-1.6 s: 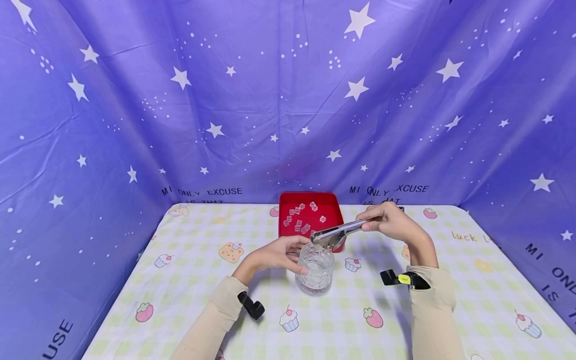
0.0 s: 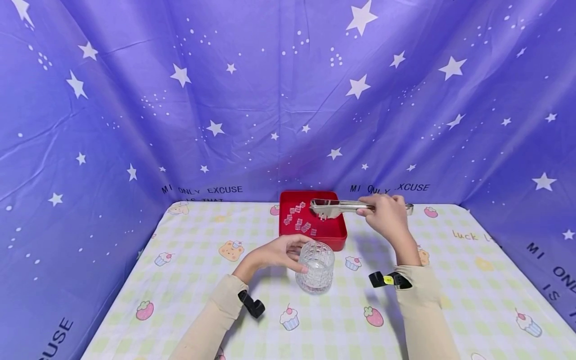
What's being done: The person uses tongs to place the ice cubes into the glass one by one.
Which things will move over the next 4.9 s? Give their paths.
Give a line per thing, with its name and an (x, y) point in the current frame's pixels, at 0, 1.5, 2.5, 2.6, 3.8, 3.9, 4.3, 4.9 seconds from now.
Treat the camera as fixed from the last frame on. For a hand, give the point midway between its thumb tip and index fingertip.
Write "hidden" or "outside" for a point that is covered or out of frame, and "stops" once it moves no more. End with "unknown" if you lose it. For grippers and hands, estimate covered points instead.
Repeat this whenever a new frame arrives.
metal tongs: (348, 206) (345, 211) (342, 215) (342, 216) (347, 215) (347, 215) (348, 213) (349, 208)
clear ice cube: (313, 232) (313, 232) (313, 232) (313, 232) (316, 230) (316, 230) (314, 224) (312, 216)
right hand: (367, 205) (360, 209) (356, 214) (356, 216) (361, 217) (361, 216) (362, 214) (365, 208)

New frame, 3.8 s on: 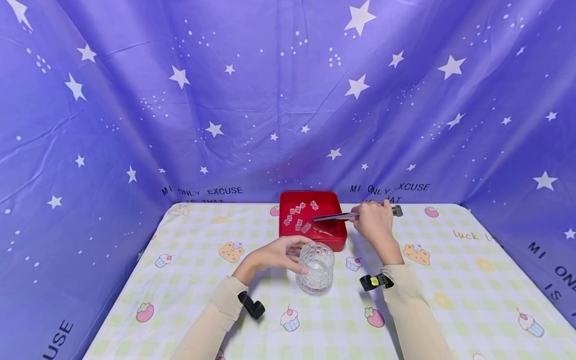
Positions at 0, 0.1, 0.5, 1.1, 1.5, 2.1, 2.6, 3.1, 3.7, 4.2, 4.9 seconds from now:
metal tongs: (347, 215) (347, 215) (348, 213) (349, 208) (346, 207) (344, 199) (347, 190) (350, 195) (349, 206) (349, 214) (348, 222)
clear ice cube: (316, 231) (316, 230) (314, 225) (311, 217) (310, 211) (306, 197) (306, 188) (310, 202) (310, 218) (315, 230) (317, 240)
right hand: (361, 217) (361, 216) (362, 214) (365, 208) (361, 206) (360, 197) (366, 190) (372, 194) (370, 204) (373, 209) (368, 219)

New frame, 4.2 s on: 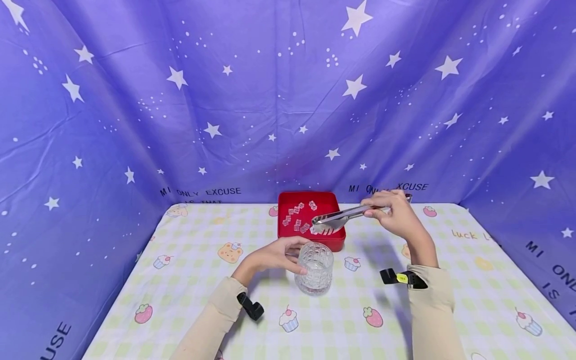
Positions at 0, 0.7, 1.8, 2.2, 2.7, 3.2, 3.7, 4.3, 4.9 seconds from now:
metal tongs: (347, 214) (346, 222) (346, 223) (346, 222) (346, 212) (346, 196) (343, 193) (341, 194) (340, 206)
right hand: (371, 208) (366, 219) (367, 220) (367, 218) (367, 210) (366, 197) (362, 195) (359, 196) (358, 210)

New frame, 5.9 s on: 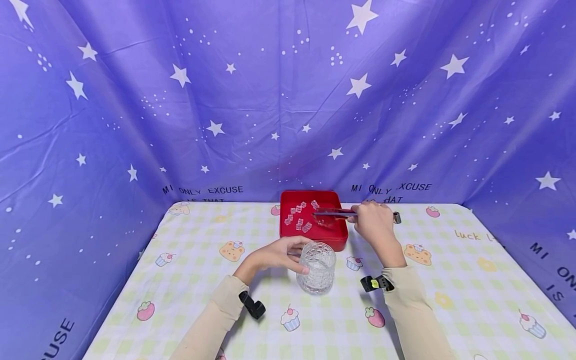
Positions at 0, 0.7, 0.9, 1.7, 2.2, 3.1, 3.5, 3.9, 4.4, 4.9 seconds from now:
metal tongs: (346, 213) (346, 214) (346, 213) (346, 208) (347, 205) (352, 187) (357, 184) (356, 184) (350, 191) (348, 202)
clear ice cube: hidden hidden hidden hidden hidden (316, 180) (317, 178) (316, 178) (310, 189) (309, 207)
right hand: (361, 218) (358, 217) (360, 214) (360, 207) (364, 202) (376, 188) (379, 186) (379, 186) (370, 193) (369, 201)

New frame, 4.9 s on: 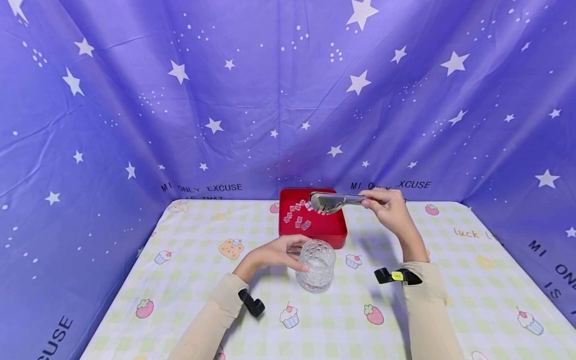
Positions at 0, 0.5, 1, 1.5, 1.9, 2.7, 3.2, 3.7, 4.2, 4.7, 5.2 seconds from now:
metal tongs: (347, 200) (347, 209) (346, 217) (345, 223) (344, 224) (343, 225) (343, 225) (343, 214) (343, 202) (342, 202) (342, 208)
clear ice cube: (309, 205) (311, 223) (313, 235) (315, 242) hidden hidden hidden hidden hidden hidden hidden
right hand: (368, 199) (370, 207) (368, 213) (366, 217) (366, 219) (365, 219) (366, 220) (365, 210) (365, 200) (360, 200) (356, 207)

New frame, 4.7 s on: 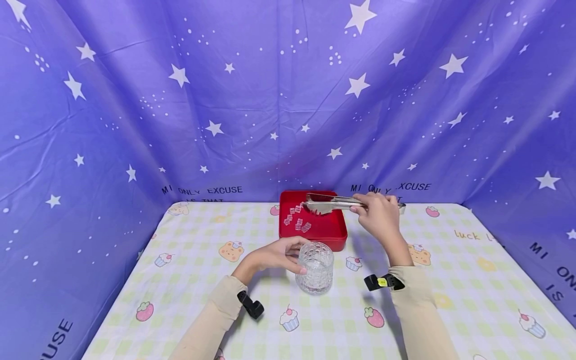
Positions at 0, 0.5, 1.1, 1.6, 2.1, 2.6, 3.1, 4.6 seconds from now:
metal tongs: (342, 204) (341, 210) (339, 215) (339, 215) (337, 216) (337, 215) (337, 214) (343, 207)
right hand: (360, 202) (356, 209) (352, 214) (353, 215) (351, 215) (352, 216) (352, 214) (360, 206)

